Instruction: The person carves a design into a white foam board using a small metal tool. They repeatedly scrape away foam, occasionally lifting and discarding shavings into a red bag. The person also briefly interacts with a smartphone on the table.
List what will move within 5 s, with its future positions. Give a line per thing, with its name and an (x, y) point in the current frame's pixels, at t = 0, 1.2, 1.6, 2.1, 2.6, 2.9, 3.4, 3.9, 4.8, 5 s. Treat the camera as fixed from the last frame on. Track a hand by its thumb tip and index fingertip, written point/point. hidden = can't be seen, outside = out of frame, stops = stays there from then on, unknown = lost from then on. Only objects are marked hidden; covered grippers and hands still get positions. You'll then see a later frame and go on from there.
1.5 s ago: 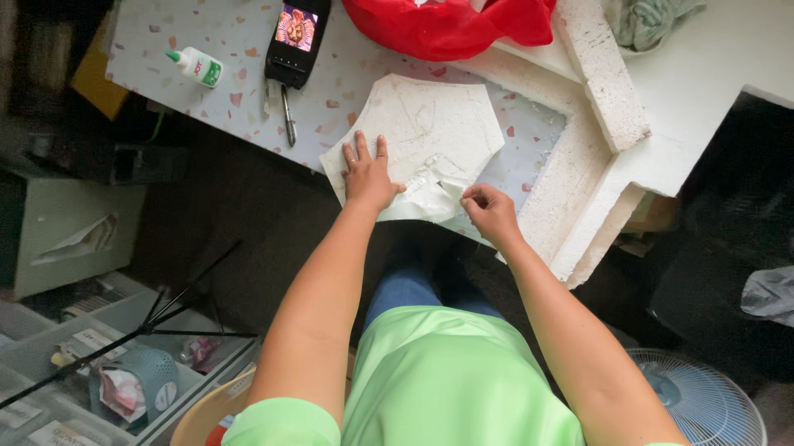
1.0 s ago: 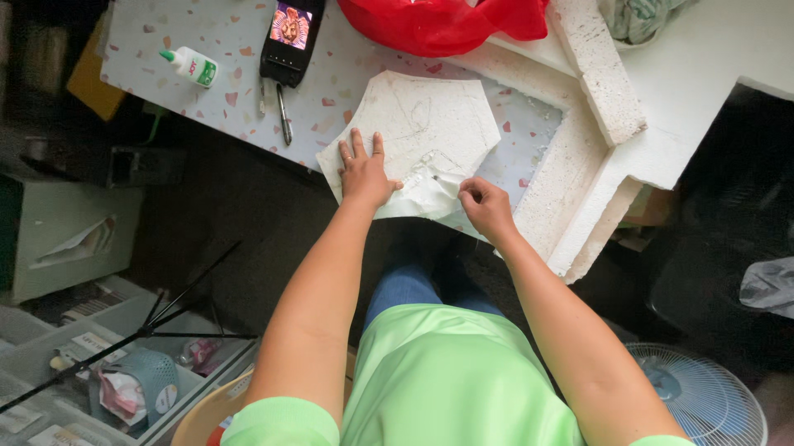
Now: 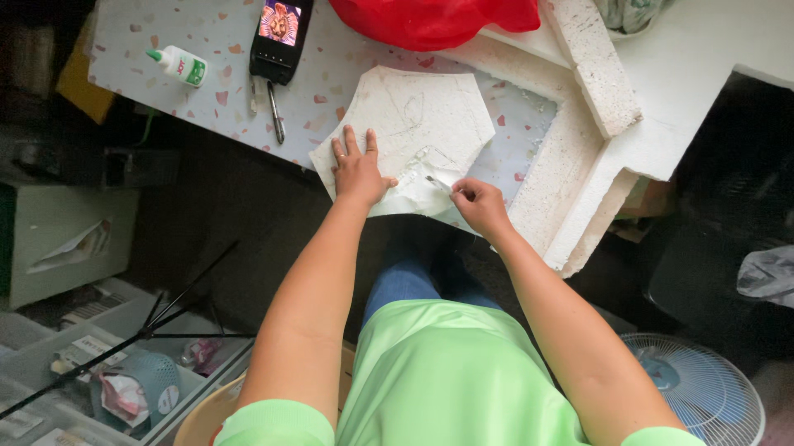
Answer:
small metal carving blade: (439, 185) (436, 186) (437, 188) (443, 167) (443, 170) (443, 170) (441, 184) (436, 181) (439, 197) (434, 195)
right hand: (456, 196)/(452, 192) (456, 202)/(451, 192) (453, 201)/(450, 195) (457, 176)/(452, 171) (455, 181)/(452, 176) (454, 181)/(450, 175) (454, 198)/(450, 191) (452, 192)/(447, 185) (453, 212)/(449, 206) (449, 207)/(444, 200)

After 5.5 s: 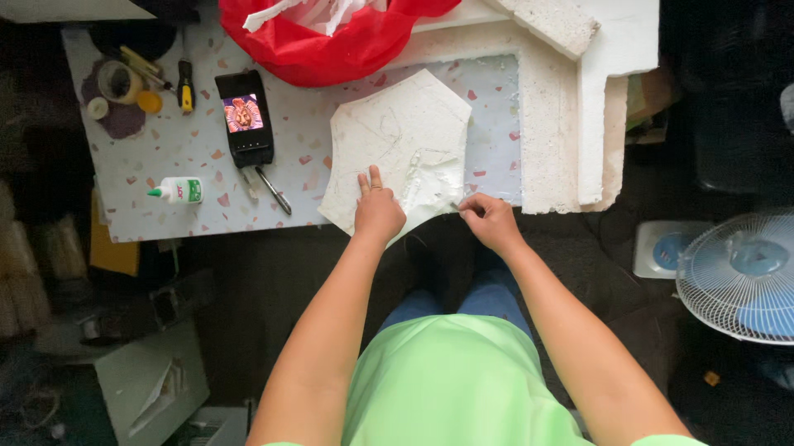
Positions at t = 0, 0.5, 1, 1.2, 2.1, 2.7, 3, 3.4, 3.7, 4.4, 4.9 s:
small metal carving blade: (454, 204) (443, 202) (443, 214) (438, 206) (439, 209) (444, 210) (450, 190) (451, 157) (456, 146) (471, 170) (452, 160)
white foam shaving: hidden hidden hidden hidden (431, 189) (433, 180) (403, 149) (315, 16) outside hidden hidden
left hand: (393, 203)/(387, 197) (394, 205)/(386, 195) (394, 203)/(386, 194) (395, 203)/(387, 194) (425, 193)/(423, 186) (427, 195)/(422, 177) (415, 160)/(404, 147) (332, 21)/(322, 26) outside (347, 193)/(318, 180) (355, 222)/(344, 236)
right hand: (464, 213)/(460, 207) (455, 213)/(452, 208) (451, 223)/(449, 217) (447, 218)/(444, 212) (439, 216)/(440, 207) (458, 221)/(451, 207) (465, 199)/(459, 188) (466, 167)/(459, 156) (474, 157)/(467, 147) (484, 179)/(481, 175) (462, 170)/(460, 169)

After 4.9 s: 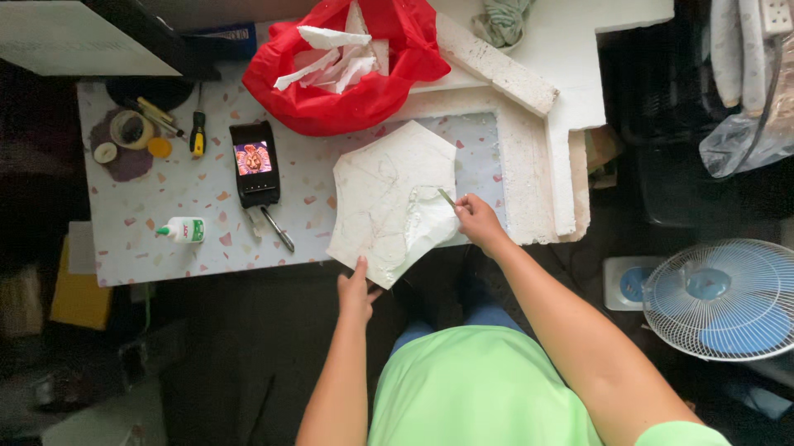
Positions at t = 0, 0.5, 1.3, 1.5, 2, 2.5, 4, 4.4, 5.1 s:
small metal carving blade: (448, 199) (472, 183) (463, 191) (460, 193) (476, 187) (482, 192) (427, 195) stops
left hand: (364, 255)/(349, 271) (402, 268)/(395, 273) (390, 264)/(381, 269) (390, 265)/(380, 269) (381, 258)/(379, 263) (393, 261)/(391, 261) (425, 247)/(400, 207) stops
right hand: (458, 207)/(456, 207) (479, 196)/(478, 195) (471, 202)/(470, 197) (470, 205)/(469, 199) (477, 200)/(478, 194) (481, 203)/(483, 199) (439, 203)/(435, 198) (437, 193)/(428, 186) (439, 197)/(427, 190)

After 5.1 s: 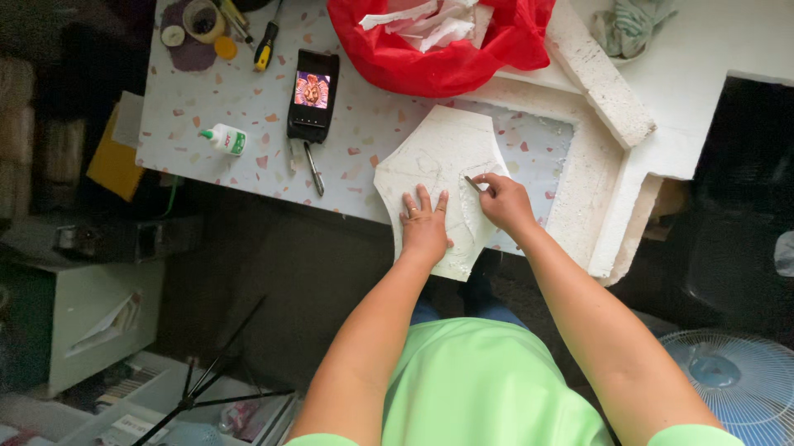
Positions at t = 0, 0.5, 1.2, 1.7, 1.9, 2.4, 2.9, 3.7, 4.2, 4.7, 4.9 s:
small metal carving blade: (473, 183) (473, 190) (499, 191) (494, 171) (490, 173) (487, 170) (495, 166) stops
left hand: (450, 243)/(442, 194) (450, 244)/(442, 195) (452, 245)/(443, 193) (450, 245)/(443, 192) (444, 239)/(442, 194) (438, 235)/(443, 193) (440, 225)/(443, 188) stops
right hand: (484, 195)/(474, 183) (484, 200)/(473, 190) (504, 196)/(500, 189) (506, 176)/(499, 169) (497, 174)/(493, 172) (486, 168)/(482, 170) (493, 167)/(490, 169) stops

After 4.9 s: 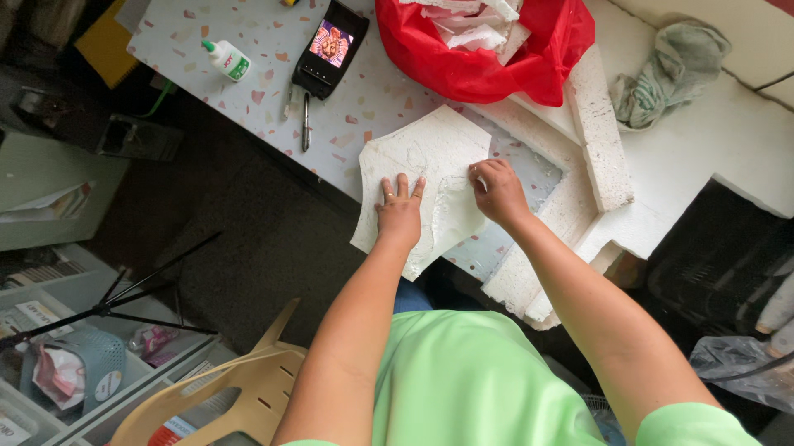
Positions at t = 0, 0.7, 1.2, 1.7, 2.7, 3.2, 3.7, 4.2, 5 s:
small metal carving blade: (478, 180) (483, 172) (460, 175) (456, 175) (448, 175) stops
right hand: (476, 180)/(473, 181) (491, 173)/(489, 172) (474, 180)/(467, 175) (469, 172)/(461, 177) (463, 167)/(454, 176) (467, 167)/(457, 177) (470, 174)/(463, 180) (468, 172)/(460, 176) (463, 175)/(462, 178)

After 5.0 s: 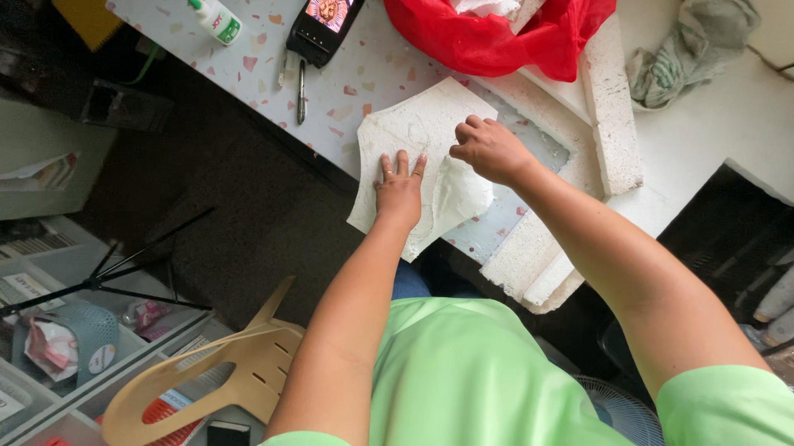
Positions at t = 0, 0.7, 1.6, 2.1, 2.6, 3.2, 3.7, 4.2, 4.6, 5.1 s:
small metal carving blade: (450, 154) (457, 153) (457, 153) (459, 151) (460, 153) (467, 153) (471, 153) (482, 154) (485, 156) (488, 157)
right hand: (465, 154)/(464, 157) (475, 150)/(465, 157) (477, 148)/(463, 157) (476, 141)/(465, 152) (479, 148)/(467, 156) (484, 153)/(470, 158) (489, 156)/(479, 157) (498, 159)/(488, 159) (505, 161)/(495, 161) (509, 162)/(497, 161)

